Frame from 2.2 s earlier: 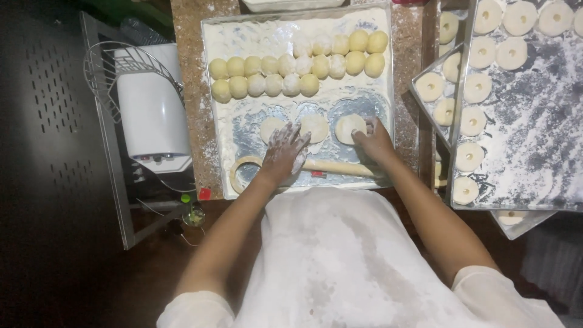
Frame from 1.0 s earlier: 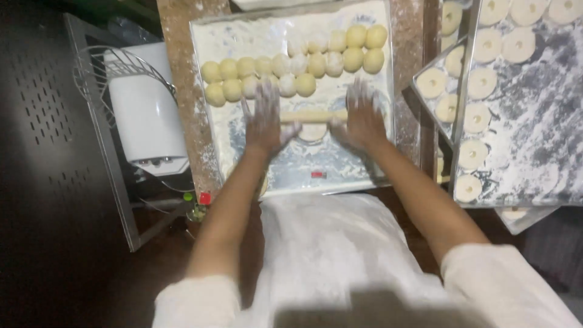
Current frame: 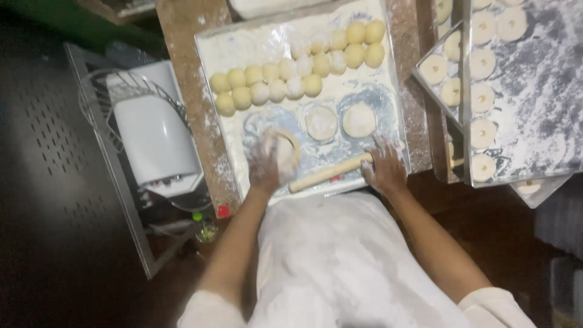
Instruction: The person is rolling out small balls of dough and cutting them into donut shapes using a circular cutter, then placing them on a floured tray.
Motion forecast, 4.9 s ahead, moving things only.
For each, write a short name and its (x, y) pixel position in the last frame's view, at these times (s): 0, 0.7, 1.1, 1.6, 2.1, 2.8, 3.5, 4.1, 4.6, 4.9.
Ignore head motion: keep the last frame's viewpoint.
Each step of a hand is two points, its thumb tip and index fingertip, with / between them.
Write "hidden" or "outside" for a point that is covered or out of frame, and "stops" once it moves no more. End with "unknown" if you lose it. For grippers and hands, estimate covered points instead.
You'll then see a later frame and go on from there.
tan ring cutter: (278, 152) (258, 133) (285, 136) (321, 117) (318, 118) (323, 108) (371, 91) (389, 110) (384, 115) (397, 80)
flat dough disc: (281, 151) (258, 131) (290, 140) (267, 122) stops
flat dough disc: (321, 122) (321, 122) (321, 122) (322, 118) (321, 121) (329, 105) (356, 84) stops
flat dough disc: (359, 119) (359, 119) (359, 119) (359, 119) (359, 119) (359, 119) (359, 98) (377, 127) (379, 127) (390, 89)
left hand: (289, 166)/(272, 128) (283, 140)/(259, 118) (287, 148)/(276, 119) (329, 148)/(323, 109) (317, 143)/(318, 122) (324, 134)/(314, 114) (366, 129)/(363, 94) (377, 114)/(376, 94) (376, 116)/(377, 93) (377, 104)/(377, 87)
right hand: (361, 162)/(368, 150) (359, 159)/(366, 143) (359, 159)/(368, 144) (361, 163)/(370, 148) (360, 170)/(369, 154) (363, 167)/(373, 152) (361, 164)/(374, 151) (365, 169)/(368, 157) (347, 193)/(351, 175) (373, 157)/(374, 147)

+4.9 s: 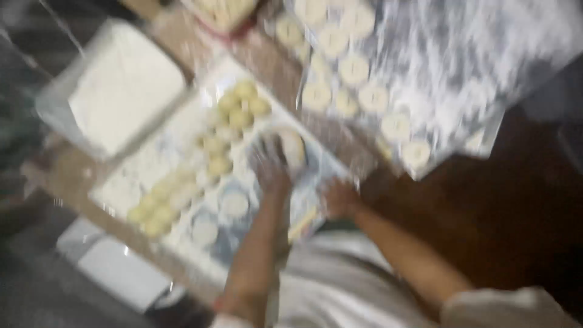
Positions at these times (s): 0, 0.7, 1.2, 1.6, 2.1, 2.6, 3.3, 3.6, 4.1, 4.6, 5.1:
tan ring cutter: (283, 149) (274, 140) (250, 199) (258, 210) (263, 170) (253, 186) (218, 220) (226, 241) (226, 274) (231, 280) (231, 280)
small red hole cutter: (304, 239) (304, 239) (304, 239) (304, 239) (304, 239) (304, 239) (304, 239) (304, 239) (308, 240) (279, 247) (217, 244)
flat dough disc: (204, 231) (204, 231) (204, 231) (204, 231) (204, 231) (204, 231) (215, 227) (219, 248) (221, 221) stops
flat dough disc: (234, 203) (234, 203) (236, 222) (249, 228) (258, 185) (248, 194) (248, 207) stops
flat dough disc: (289, 149) (269, 137) (286, 160) stops
left hand: (286, 170)/(276, 155) (298, 181)/(277, 156) (275, 210)/(228, 208) (271, 222)/(241, 207) (274, 204)/(253, 201) (277, 206)/(242, 199) (237, 235)/(200, 248) (243, 237)/(203, 250) (243, 288)/(200, 292) (259, 267)/(268, 254) (212, 256)/(221, 249)
right hand: (320, 202)/(316, 190) (323, 233)/(320, 218) (318, 215)/(318, 207) (317, 210)/(320, 204) (319, 205)/(318, 187) (318, 210)/(316, 194) (317, 217)/(321, 201) (321, 219)/(327, 212) (302, 254)/(307, 243) (283, 256)/(285, 239) (287, 242)/(287, 233)

